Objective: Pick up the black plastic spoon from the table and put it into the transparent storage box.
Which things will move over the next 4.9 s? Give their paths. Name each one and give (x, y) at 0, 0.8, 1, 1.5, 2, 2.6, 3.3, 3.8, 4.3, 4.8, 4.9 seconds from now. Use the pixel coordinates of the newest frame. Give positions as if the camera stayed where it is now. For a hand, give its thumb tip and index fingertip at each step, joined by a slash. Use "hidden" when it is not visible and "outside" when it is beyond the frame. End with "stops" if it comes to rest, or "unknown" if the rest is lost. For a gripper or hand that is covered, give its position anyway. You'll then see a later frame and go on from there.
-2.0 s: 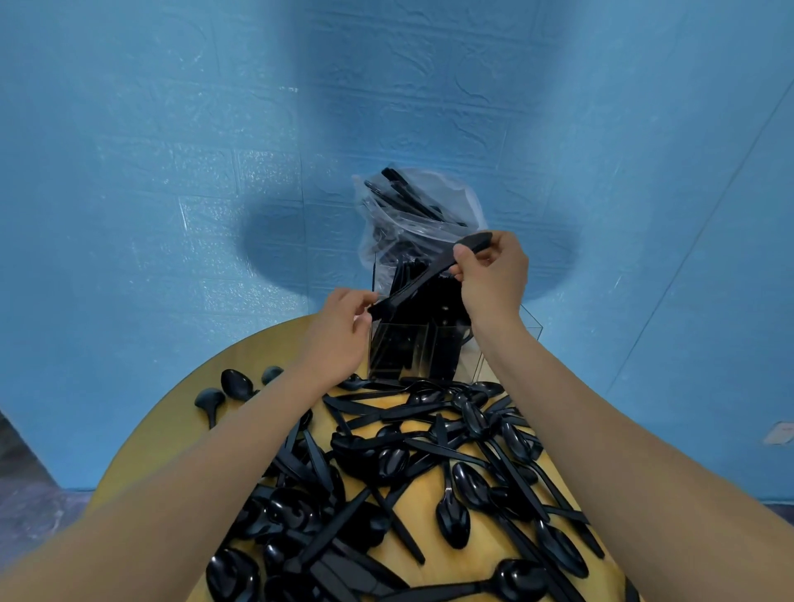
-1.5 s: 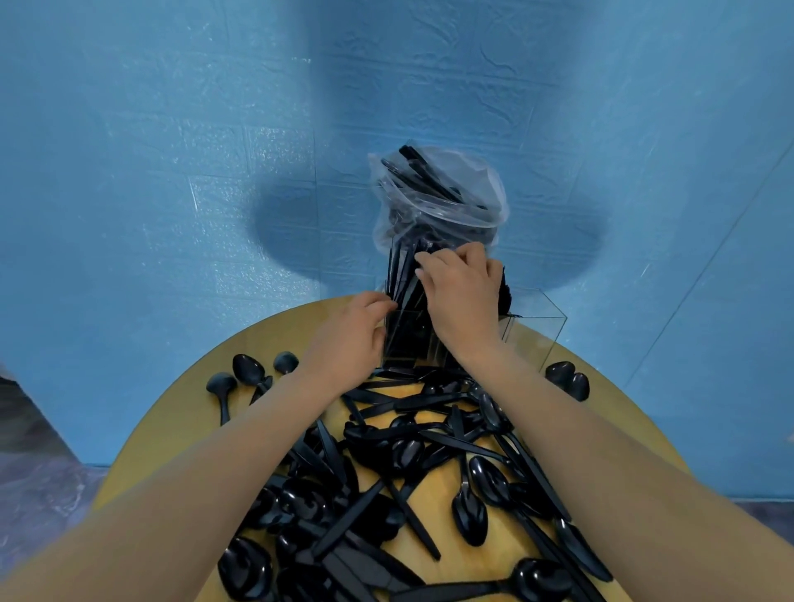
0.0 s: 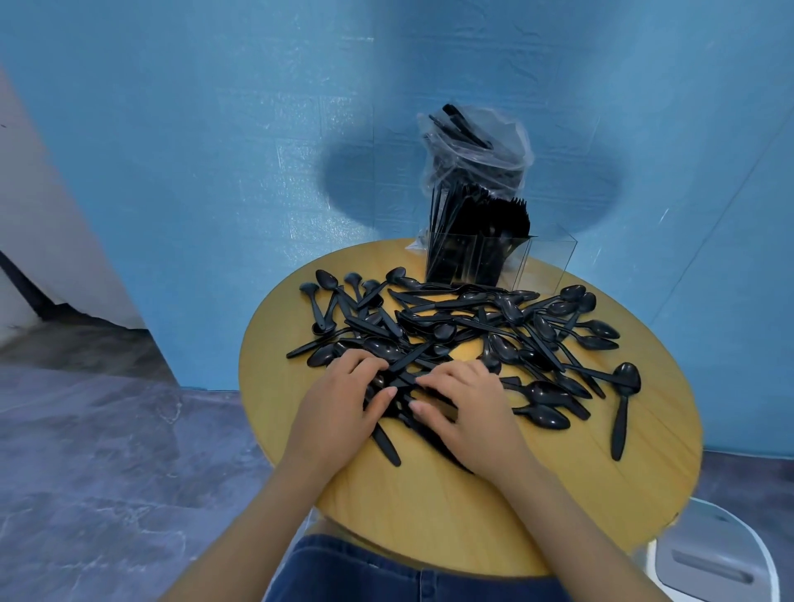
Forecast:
black plastic knife: hidden hidden hidden hidden hidden (410, 323) (372, 290) (411, 300) (422, 304) (470, 326) (482, 333)
black plastic spoon: hidden hidden hidden hidden hidden (454, 421) (423, 469) stops
left hand: (393, 383)/(389, 358) (400, 388)/(401, 359) (396, 383)/(405, 354) (388, 382)/(401, 356) (397, 361)/(399, 343) (401, 304)/(422, 316) (369, 289)/(384, 279) (406, 300)/(418, 296) (416, 303)/(424, 298) (487, 348)/(478, 332) (491, 365)/(485, 345)
right hand: (410, 397)/(411, 378) (427, 389)/(417, 381) (452, 370)/(449, 362) (465, 363)/(461, 356) (461, 349)/(450, 343) (489, 329)/(477, 334) (467, 332)/(450, 320) (469, 333)/(468, 332) (484, 339)/(475, 326) (505, 352)/(500, 331) (511, 348)/(505, 329)

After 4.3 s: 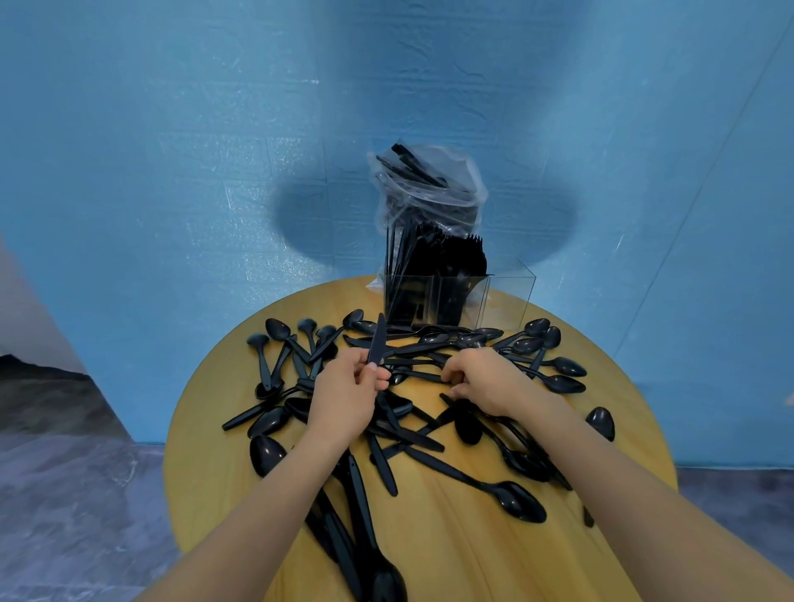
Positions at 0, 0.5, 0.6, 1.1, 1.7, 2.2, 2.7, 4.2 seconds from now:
black plastic knife: (375, 356) (427, 379) (441, 384) (447, 390) (445, 383) (434, 362) (435, 319) (438, 239)
black plastic knife: hidden hidden hidden hidden (466, 342) (466, 344) (476, 333) (438, 240)
left hand: (368, 357)/(377, 348) (446, 402)/(436, 385) (453, 419)/(445, 397) (440, 397)/(428, 395) (427, 382)/(425, 385) (424, 360)/(422, 363) (431, 320)/(441, 320) (395, 287)/(396, 264)
right hand: (445, 388)/(437, 373) (467, 402)/(462, 378) (473, 398)/(467, 375) (477, 388)/(472, 369) (473, 373)/(467, 358) (465, 350)/(466, 350) (495, 307)/(496, 311) (455, 207)/(447, 208)

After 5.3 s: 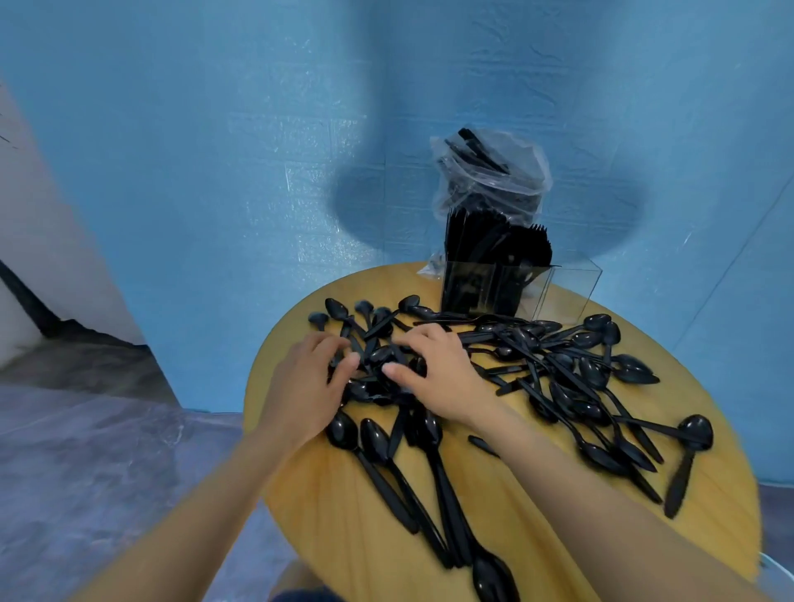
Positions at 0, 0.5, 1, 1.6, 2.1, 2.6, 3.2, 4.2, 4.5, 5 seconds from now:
left hand: (354, 352)/(351, 341) (362, 378)/(358, 355) (367, 381)/(362, 378) (372, 381)/(369, 350) (375, 386)/(372, 358) (384, 386)/(376, 362) (493, 345)/(483, 317) (521, 362)/(509, 332) (505, 335)/(496, 320) (504, 333)/(492, 326)
right hand: (382, 361)/(391, 331) (408, 365)/(402, 342) (435, 348)/(427, 353) (414, 364)/(410, 353) (399, 375)/(401, 366) (441, 383)/(440, 366) (554, 361)/(554, 343) (615, 387)/(609, 380) (593, 358)/(589, 348) (596, 364)/(588, 354)

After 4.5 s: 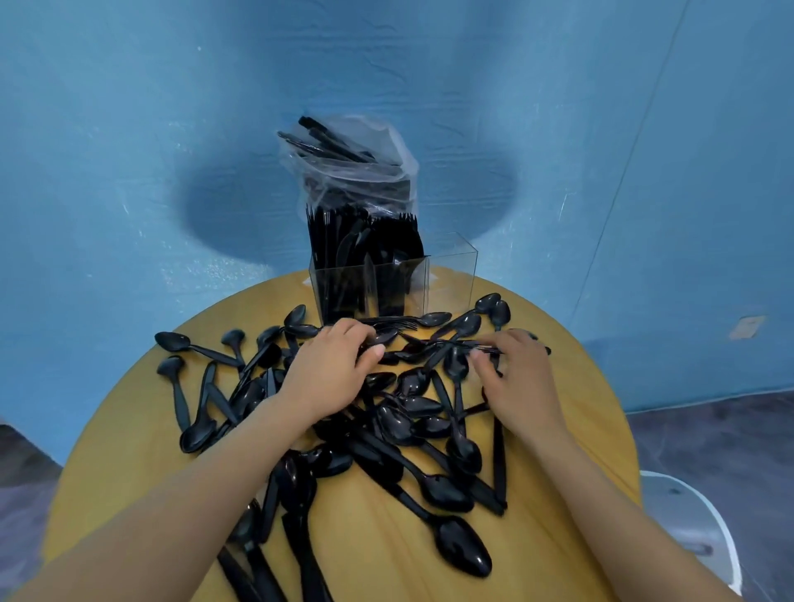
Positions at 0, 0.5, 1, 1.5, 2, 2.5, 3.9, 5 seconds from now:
black plastic fork: hidden hidden hidden (372, 321) (362, 335) (322, 331) (356, 318) (339, 345)
left hand: (381, 343)/(376, 325) (383, 340)/(377, 331) (369, 333)/(374, 326) (364, 321)/(359, 318) (362, 336)/(349, 344) (321, 323)/(326, 334) (351, 299)/(377, 299) (331, 330)/(357, 333)
right hand: (473, 349)/(472, 337) (482, 353)/(476, 342) (476, 354)/(466, 357) (478, 355)/(467, 358) (453, 330)/(446, 321) (417, 362)/(411, 365) (388, 266)/(381, 261) (362, 302)/(372, 277)

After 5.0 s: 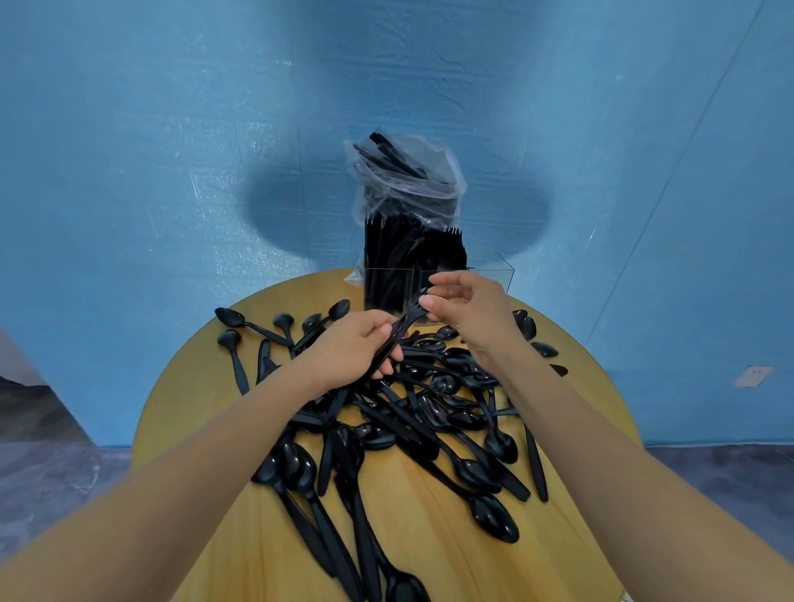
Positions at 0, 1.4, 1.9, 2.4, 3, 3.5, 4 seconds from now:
black plastic fork: (393, 335) (244, 361) (243, 365) (252, 368) (254, 369) stops
left hand: (389, 321)/(410, 327) (241, 366)/(258, 366) (240, 372)/(258, 370) (249, 374)/(264, 373) (251, 373)/(267, 372) stops
right hand: (419, 300)/(427, 280) (326, 416)/(325, 368) (356, 375)/(345, 375) (330, 358)/(334, 336) (356, 350)/(354, 331) (395, 372)/(395, 371) (405, 360)/(400, 350)

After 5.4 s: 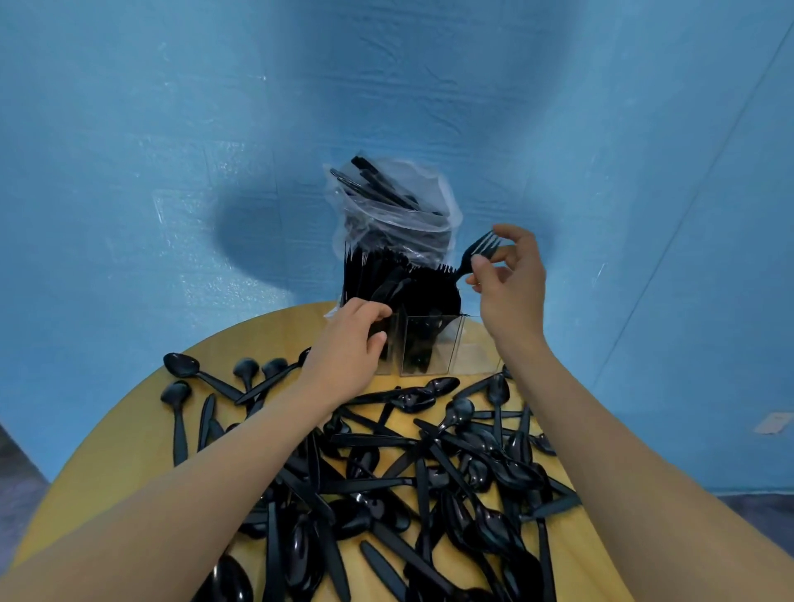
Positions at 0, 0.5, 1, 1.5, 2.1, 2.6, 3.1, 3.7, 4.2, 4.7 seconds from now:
black plastic fork: (454, 276) (427, 304) hidden hidden hidden hidden hidden hidden hidden hidden
black plastic spoon: hidden hidden hidden hidden (445, 444) (443, 466) (400, 476) (370, 470) (384, 445) (414, 476)
black plastic spoon: hidden hidden hidden hidden hidden hidden hidden (459, 476) (442, 464) (420, 461)
black plastic spoon: hidden hidden hidden hidden hidden hidden hidden (423, 458) (448, 356) (432, 351)
left hand: (382, 325)/(391, 300) (381, 344)/(392, 307) (425, 433)/(419, 414) (432, 406)/(432, 414) (429, 428)/(425, 428) (443, 487)/(439, 475) (396, 474)/(407, 501) (360, 471)/(378, 495) (380, 445)/(397, 463) (411, 444)/(445, 468)
right hand: (481, 253)/(492, 229) (439, 286)/(434, 278) (484, 434)/(481, 413) (494, 449)/(486, 435) (503, 416)/(486, 426) (495, 428)/(489, 438) (470, 520)/(489, 500) (456, 470)/(468, 467) (463, 403)/(470, 405) (445, 397)/(452, 394)

